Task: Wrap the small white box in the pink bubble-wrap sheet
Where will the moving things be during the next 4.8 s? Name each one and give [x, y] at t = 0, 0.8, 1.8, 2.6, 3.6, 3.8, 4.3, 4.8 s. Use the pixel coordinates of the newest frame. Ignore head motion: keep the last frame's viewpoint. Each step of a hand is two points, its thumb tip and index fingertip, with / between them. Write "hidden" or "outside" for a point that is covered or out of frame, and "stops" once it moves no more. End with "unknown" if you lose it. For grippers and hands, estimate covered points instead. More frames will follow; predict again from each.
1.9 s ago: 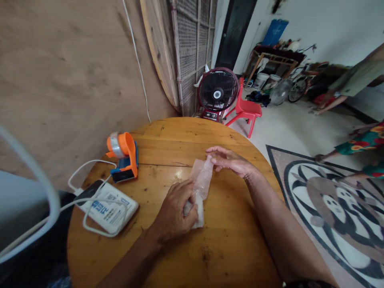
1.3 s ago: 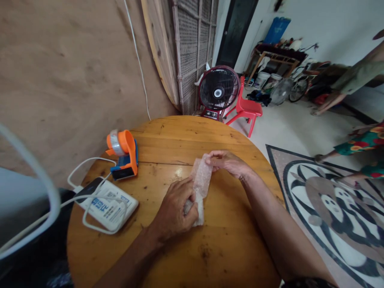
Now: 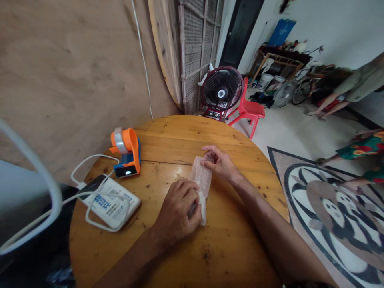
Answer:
pink bubble-wrap sheet: [200, 187] [197, 187] [192, 194] [191, 211] [185, 212] [186, 214] [187, 214] [185, 221]
left hand: [196, 203]/[199, 205] [197, 205]/[198, 207] [195, 205]/[195, 204] [195, 205]/[194, 197] [187, 220]/[199, 200] [187, 219]/[199, 200] [183, 218]/[191, 204] [180, 221]/[191, 203]
right hand: [201, 163]/[201, 152] [198, 162]/[199, 154] [188, 178]/[186, 166] [193, 220]/[192, 200] [188, 228]/[183, 212] [187, 233]/[178, 217] [185, 253]/[179, 226] [204, 232]/[199, 218]

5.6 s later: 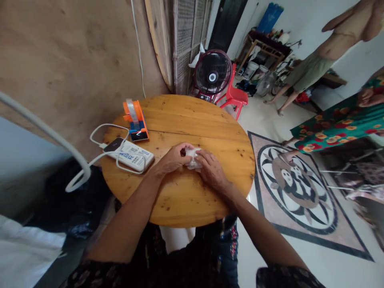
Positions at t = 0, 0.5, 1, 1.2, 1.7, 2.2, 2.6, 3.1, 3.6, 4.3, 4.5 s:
left hand: [191, 160]/[195, 150] [189, 153]/[191, 146] [187, 150]/[190, 145] [188, 143]/[192, 148] [195, 149]/[195, 146] [198, 153]/[197, 146] [198, 151]/[196, 148] [195, 146]/[193, 147] [195, 154]/[193, 141] [194, 153]/[196, 144] [195, 153]/[195, 144]
right hand: [201, 167]/[193, 158] [199, 158]/[191, 152] [196, 160]/[188, 149] [192, 163]/[191, 145] [201, 149]/[197, 142] [201, 142]/[201, 143] [202, 143]/[201, 144] [197, 147]/[195, 148] stops

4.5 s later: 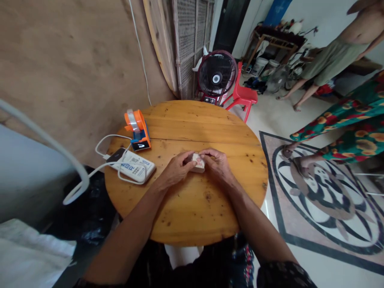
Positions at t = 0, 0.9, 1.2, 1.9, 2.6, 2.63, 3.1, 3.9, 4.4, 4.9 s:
pink bubble-wrap sheet: [197, 162] [196, 161] [196, 162] [199, 162] [199, 162] [199, 162] [198, 162] [200, 152] [198, 155] [199, 162]
small white box with red logo: [199, 163] [198, 162] [198, 162] [201, 161] [201, 161] [201, 161] [199, 161] [202, 155] [198, 155] [201, 164]
left hand: [196, 162]/[197, 152] [190, 162]/[187, 146] [192, 168]/[190, 146] [191, 159]/[192, 154] [194, 157]/[194, 158] [195, 157]/[195, 158] [193, 156]/[194, 157] [192, 157]/[190, 142] [192, 156]/[191, 142] [199, 162]/[196, 149]
right hand: [202, 155]/[199, 156] [210, 166]/[209, 148] [200, 176]/[202, 146] [207, 167]/[205, 154] [202, 171]/[202, 157] [202, 171]/[202, 158] [202, 172]/[202, 155] [204, 162]/[206, 149] [204, 163]/[208, 146] [207, 158]/[204, 158]

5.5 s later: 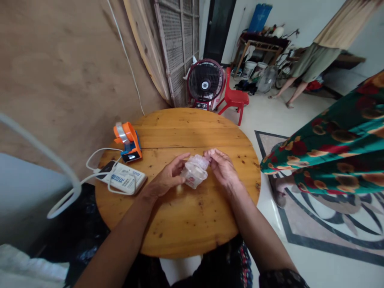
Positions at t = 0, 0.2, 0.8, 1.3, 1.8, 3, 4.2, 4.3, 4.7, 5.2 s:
pink bubble-wrap sheet: [196, 170] [198, 171] [197, 172] [193, 164] [195, 161] [190, 162] [196, 160] [195, 160] [191, 155] [192, 157]
small white box with red logo: [193, 178] [195, 178] [193, 181] [188, 171] [193, 165] hidden [187, 165] stops
left hand: [188, 179]/[191, 155] [189, 181]/[192, 155] [187, 181]/[191, 156] [186, 173]/[186, 150] [190, 175]/[188, 150] [186, 159]/[185, 163] [181, 160]/[182, 162] [175, 156]/[177, 159] [172, 153]/[169, 153] [174, 152]/[175, 153]
right hand: [211, 150]/[210, 155] [213, 150]/[211, 154] [213, 148]/[212, 153] [210, 149]/[200, 149] [202, 153]/[200, 153] [202, 159]/[204, 155] [205, 146]/[202, 156] unknown

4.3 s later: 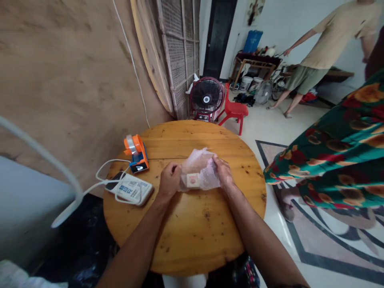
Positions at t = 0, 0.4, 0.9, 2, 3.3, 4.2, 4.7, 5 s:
pink bubble-wrap sheet: [200, 170] [196, 166] [197, 168] [194, 169] [193, 167] [195, 166] [197, 174] [196, 173]
left hand: [181, 167]/[182, 171] [178, 164]/[174, 164] [180, 163]/[180, 164] [174, 162]/[173, 164] [172, 161]/[169, 157] [184, 172]/[185, 173] [185, 182]/[188, 164] unknown

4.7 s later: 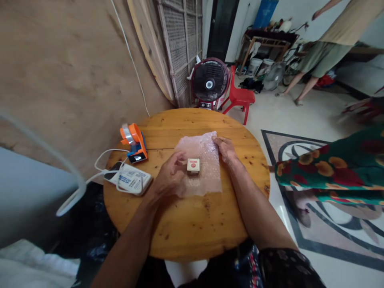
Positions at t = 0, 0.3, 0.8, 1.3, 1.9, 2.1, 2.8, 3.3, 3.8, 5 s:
pink bubble-wrap sheet: [197, 165] [196, 164] [193, 163] [194, 167] [193, 174] [190, 172] [193, 167] [194, 169] stops
small white box with red logo: [193, 166] [193, 166] [194, 166] [205, 161] [232, 162] stops

